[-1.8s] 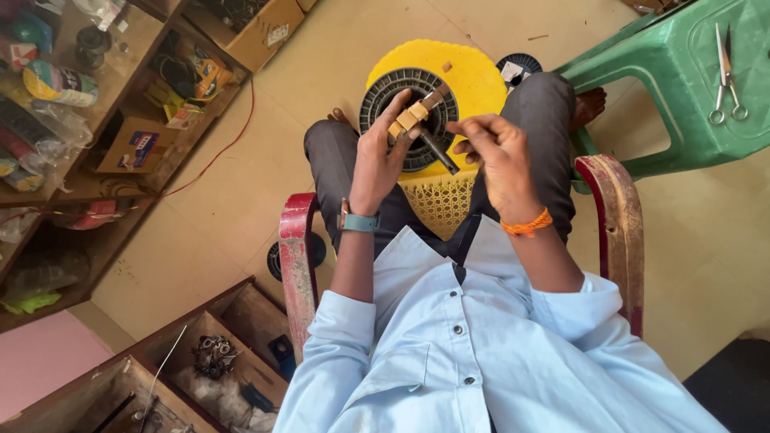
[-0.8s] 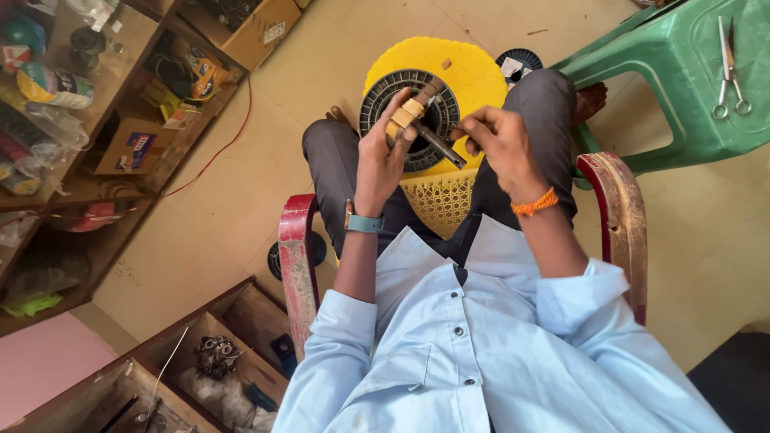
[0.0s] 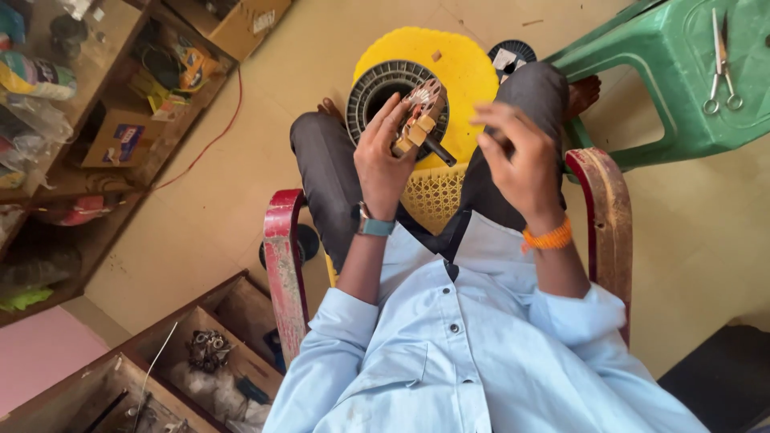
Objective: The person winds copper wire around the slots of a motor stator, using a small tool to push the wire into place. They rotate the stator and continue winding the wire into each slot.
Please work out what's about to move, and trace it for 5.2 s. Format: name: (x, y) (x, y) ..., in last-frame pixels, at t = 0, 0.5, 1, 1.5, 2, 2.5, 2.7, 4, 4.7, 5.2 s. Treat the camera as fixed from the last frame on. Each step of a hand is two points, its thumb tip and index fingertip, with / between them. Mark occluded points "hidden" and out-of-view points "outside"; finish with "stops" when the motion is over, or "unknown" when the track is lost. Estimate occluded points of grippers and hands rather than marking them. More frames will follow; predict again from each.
round slotted motor stator with shaft: (420, 118) (422, 123) (430, 127) (438, 124) (432, 112) (435, 115) (436, 115) (430, 120) (429, 118) (437, 115)
thin copper wire: (442, 132) (441, 140) (439, 139) (438, 93) (408, 70) (431, 166) (453, 169) (416, 94) (418, 84) (442, 164)
left hand: (416, 139)/(407, 101) (418, 130)/(429, 102) (429, 131)/(443, 101) (438, 158)/(445, 104) (421, 90)/(412, 64) (419, 120)/(422, 94) (421, 119)/(426, 98) (423, 155)/(410, 120) (418, 107)/(390, 33) (419, 120)/(407, 55)
right hand: (484, 138)/(481, 124) (444, 142)/(446, 134) (445, 141)/(447, 136) (426, 78)/(423, 73) (401, 58)/(407, 50) (435, 174)/(438, 172) (460, 175)/(457, 176) (409, 81)/(409, 79) (421, 71)/(427, 70) (446, 169)/(451, 174)

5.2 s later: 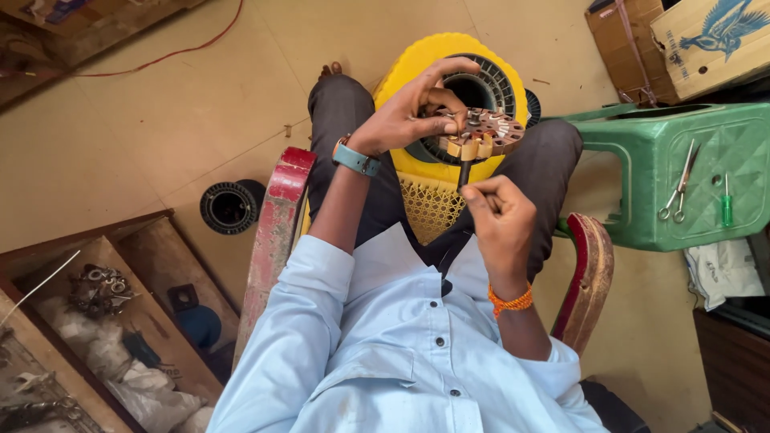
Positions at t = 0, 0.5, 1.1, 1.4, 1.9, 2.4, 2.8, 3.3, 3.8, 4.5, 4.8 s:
thin copper wire: (463, 182) (467, 188) (491, 182) (498, 152) (488, 134) (463, 97) (476, 106) (469, 168) (465, 189) (486, 170) (477, 172)
left hand: (460, 132)/(475, 65) (453, 125)/(462, 93) (468, 158)/(456, 104) (456, 155)/(459, 124) (454, 155)/(456, 127) (444, 159)/(446, 104) (475, 119)/(471, 33) (471, 134)/(488, 59) (478, 130)/(489, 117) (464, 184)/(461, 131) (447, 168)/(461, 140)
right hand: (467, 188)/(468, 194) (469, 193)/(468, 199) (506, 194)/(505, 187) (509, 157)/(512, 152) (501, 130)/(499, 130) (470, 86)/(470, 83) (482, 96)/(490, 96) (477, 173)/(475, 175) (466, 196)/(460, 195) (495, 177)/(493, 174) (485, 177)/(481, 173)

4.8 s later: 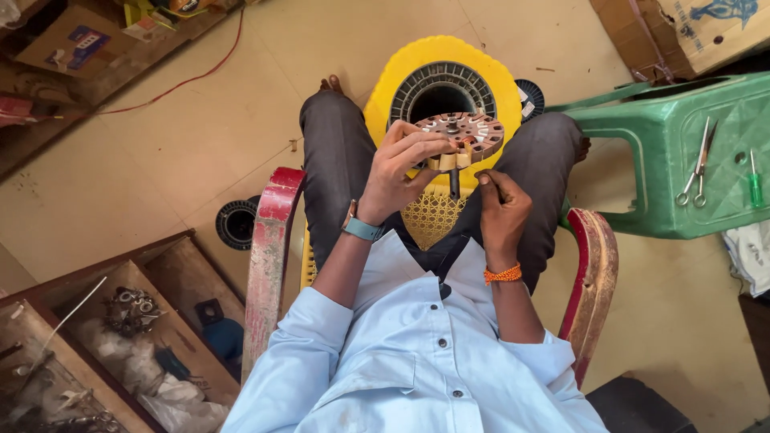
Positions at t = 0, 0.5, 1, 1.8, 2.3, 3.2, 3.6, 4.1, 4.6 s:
thin copper wire: (475, 172) (473, 173) (478, 176) (480, 204) (485, 167) (453, 105) (469, 107) (452, 197) hidden
left hand: (441, 172)/(450, 144) (441, 176)/(444, 147) (434, 170)/(442, 150) (453, 168)/(440, 131) (446, 163)/(446, 140) (427, 162)/(429, 115) (454, 128)/(443, 42) (454, 133)/(463, 54) (436, 146)/(431, 66)
right hand: (484, 176)/(481, 173) (481, 177)/(478, 173) (485, 180)/(482, 178) (493, 212)/(491, 208) (495, 172)/(494, 167) (452, 89)/(452, 85) (477, 97)/(485, 95) (453, 206)/(452, 210) (485, 174)/(482, 175)

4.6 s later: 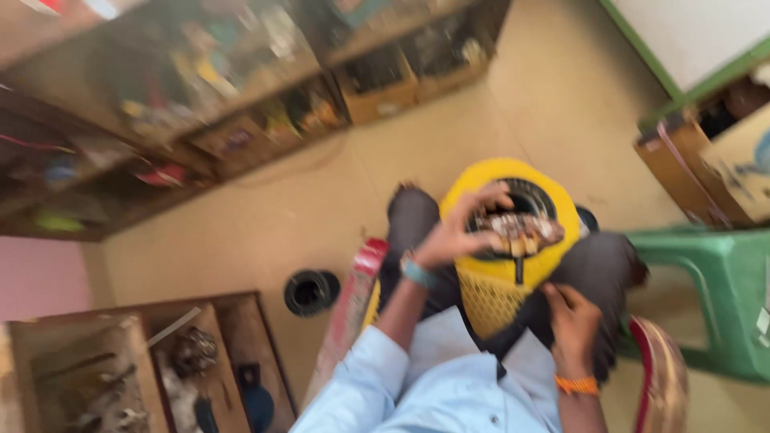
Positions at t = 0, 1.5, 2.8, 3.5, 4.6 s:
round slotted motor stator with shaft: (520, 231) (520, 234) (538, 233) (529, 234) (536, 232)
thin copper wire: hidden (523, 209) (527, 290) (565, 268) (537, 191)
left hand: (506, 244)/(507, 184) (507, 245)/(506, 211) (524, 230)/(543, 195) (519, 254)/(519, 213) (529, 222)/(515, 154)
right hand: (545, 281)/(542, 282) (519, 194)/(520, 190) (527, 292)/(523, 300) (578, 277)/(580, 273) (542, 179)/(540, 173)

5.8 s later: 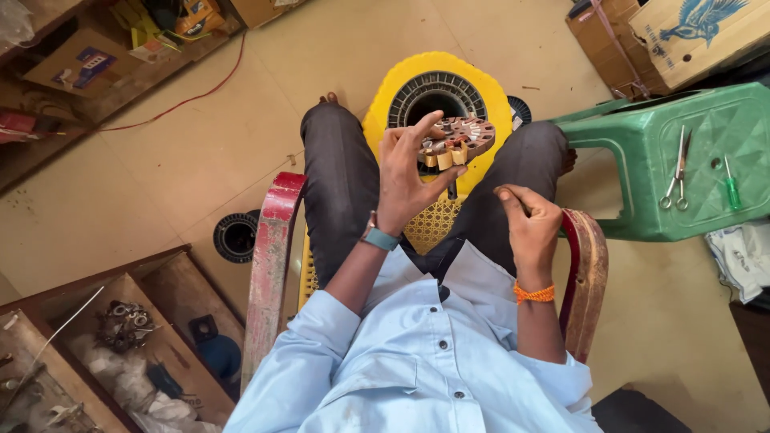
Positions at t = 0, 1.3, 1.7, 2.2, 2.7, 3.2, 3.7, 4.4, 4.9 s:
thin copper wire: (488, 186) (450, 103) (454, 91) (450, 190) (479, 173) (482, 191) (460, 120) (454, 98) (453, 184)
left hand: (463, 172)/(445, 113) (442, 178)/(440, 123) (452, 129)/(431, 50) (446, 142)/(459, 86) (423, 157)/(432, 94) (444, 165)/(432, 117) (436, 158)/(441, 136) (455, 114)/(425, 35) (446, 140)/(452, 69)
right hand: (502, 192)/(500, 188) (441, 80)/(441, 75) (456, 75)/(457, 70) (450, 199)/(453, 196) (486, 172)/(480, 173) (495, 198)/(495, 192) (467, 111)/(470, 109) (453, 83)/(461, 78) (454, 190)/(455, 196)

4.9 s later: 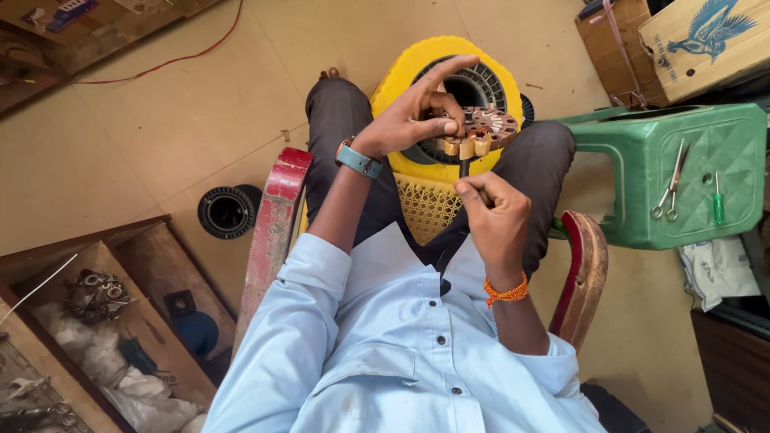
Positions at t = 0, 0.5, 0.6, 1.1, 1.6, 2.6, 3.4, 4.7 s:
round slotted motor stator with shaft: (476, 130) (473, 131) (471, 131) (467, 135) (457, 134) (466, 132) (482, 137) (470, 138)
thin copper wire: (460, 177) (467, 168) (476, 169) (488, 193) (475, 133) (468, 81) (470, 186) (490, 195)
left hand: (459, 130)/(473, 57) (439, 144)/(469, 103) (437, 147)/(469, 104) (458, 163)/(452, 112) (438, 152)/(446, 117) (466, 108)/(433, 35) (460, 137)/(495, 87) (463, 167)/(455, 123)
right hand: (460, 183)/(461, 189) (472, 167)/(469, 170) (479, 166)/(475, 169) (498, 199)/(498, 195) (485, 132)/(484, 128) (472, 67)/(472, 60) (475, 192)/(475, 196) (502, 206)/(502, 199)

